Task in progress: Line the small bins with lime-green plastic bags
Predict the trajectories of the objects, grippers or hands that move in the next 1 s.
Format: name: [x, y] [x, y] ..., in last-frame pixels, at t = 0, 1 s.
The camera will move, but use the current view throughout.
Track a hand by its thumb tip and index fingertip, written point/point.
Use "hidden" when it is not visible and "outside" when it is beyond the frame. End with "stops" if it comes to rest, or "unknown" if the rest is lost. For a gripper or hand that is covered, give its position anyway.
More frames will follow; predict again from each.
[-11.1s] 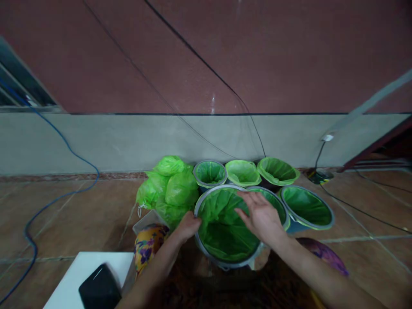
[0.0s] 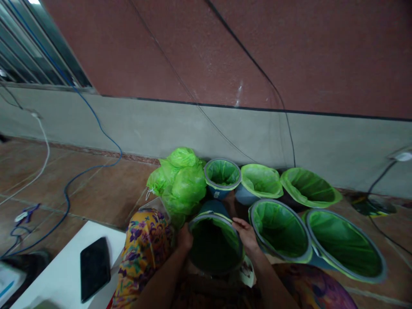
right hand: [233, 224]/[233, 221] [229, 228]/[227, 229]

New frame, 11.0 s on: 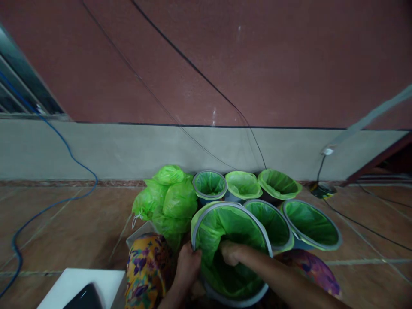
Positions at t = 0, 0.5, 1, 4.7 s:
small bin with grey rim and green liner: [232, 253] [219, 237] [212, 239] [213, 231]
left hand: [198, 252]/[203, 251] [197, 240]/[200, 239] [197, 227]/[190, 215] unknown

